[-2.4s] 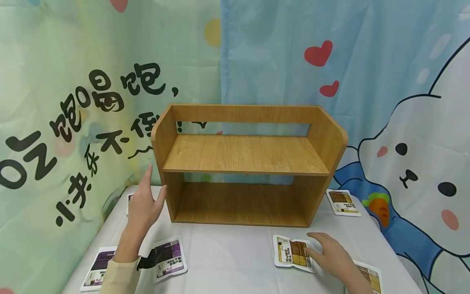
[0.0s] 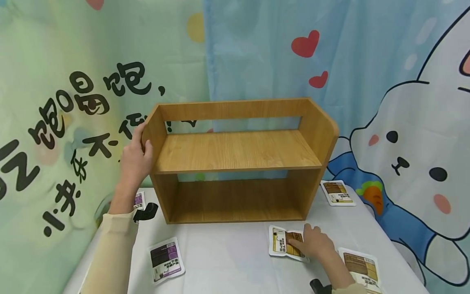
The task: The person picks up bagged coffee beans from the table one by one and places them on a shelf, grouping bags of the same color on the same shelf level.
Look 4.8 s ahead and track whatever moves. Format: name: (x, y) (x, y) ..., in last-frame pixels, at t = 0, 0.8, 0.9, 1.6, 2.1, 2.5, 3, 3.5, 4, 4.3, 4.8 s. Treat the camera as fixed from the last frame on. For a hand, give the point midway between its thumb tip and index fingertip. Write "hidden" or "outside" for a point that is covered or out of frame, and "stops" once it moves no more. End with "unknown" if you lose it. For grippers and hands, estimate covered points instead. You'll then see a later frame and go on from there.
yellow and brown coffee bag: (289, 243) (283, 246) (280, 247) (256, 233) (236, 194) (217, 156) (194, 138) (186, 145) (189, 149) stops
right hand: (306, 230) (297, 230) (295, 229) (270, 218) (253, 180) (234, 146) (212, 130) (206, 136) (208, 140) (209, 142) (210, 144)

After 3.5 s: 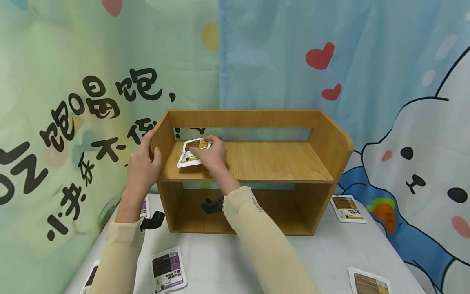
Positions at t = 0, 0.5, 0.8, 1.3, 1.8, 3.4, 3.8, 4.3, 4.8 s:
yellow and brown coffee bag: (370, 285) (370, 285) (370, 285) (370, 285) (370, 285) (370, 285) (362, 280) (354, 274) (347, 270)
right hand: (215, 143) (216, 147) (218, 150) (218, 151) (223, 149) unknown

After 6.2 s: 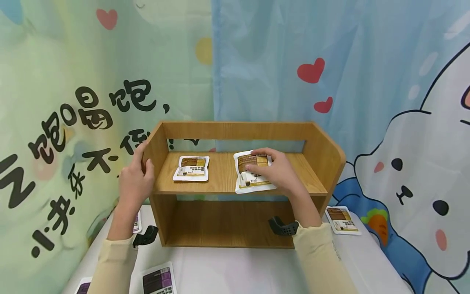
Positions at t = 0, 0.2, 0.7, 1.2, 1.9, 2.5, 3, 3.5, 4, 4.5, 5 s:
yellow and brown coffee bag: (255, 171) (250, 163) (240, 161) (238, 165) stops
right hand: (262, 158) (258, 151) (250, 152) (250, 155) (250, 158) (258, 155) (290, 187) (334, 223) (355, 217) (353, 210) (347, 213)

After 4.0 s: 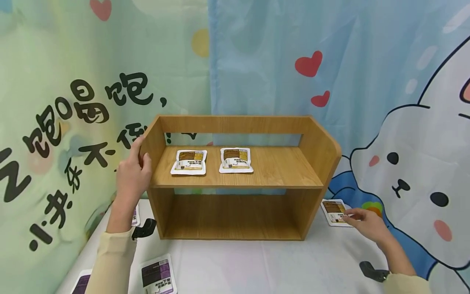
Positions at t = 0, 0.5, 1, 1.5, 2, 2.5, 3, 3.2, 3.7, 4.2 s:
yellow and brown coffee bag: (339, 212) (339, 212) (336, 212) (335, 214) (345, 222) (349, 232) (315, 195) (304, 180) (282, 155) (278, 155)
right hand: (350, 210) (349, 204) (343, 207) (342, 207) (350, 213) (356, 220) (324, 186) (311, 174) (291, 153) (288, 152)

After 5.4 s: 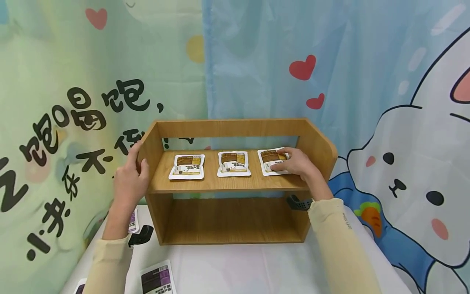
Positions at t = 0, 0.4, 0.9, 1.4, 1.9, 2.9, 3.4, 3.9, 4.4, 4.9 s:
purple coffee bag: (157, 281) (157, 281) (157, 281) (157, 281) (157, 281) (157, 281) (161, 280) (163, 279) (166, 277) (183, 252)
left hand: (164, 150) (165, 150) (164, 149) (165, 150) (165, 150) (156, 220) (174, 257) (178, 266) (186, 260) (205, 236)
right hand: (286, 158) (287, 159) (289, 156) (310, 142) (332, 138) (333, 144) stops

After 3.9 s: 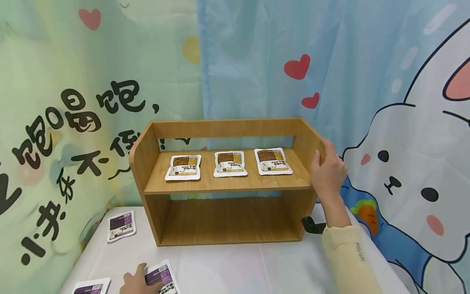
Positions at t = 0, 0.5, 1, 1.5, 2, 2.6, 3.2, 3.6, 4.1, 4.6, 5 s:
purple coffee bag: (160, 280) (164, 278) (181, 252) (186, 230) (189, 221) stops
left hand: (176, 267) (184, 260) (202, 237) (206, 217) (208, 211) (209, 213) (208, 212) (208, 213) (207, 214) (207, 216) (197, 238)

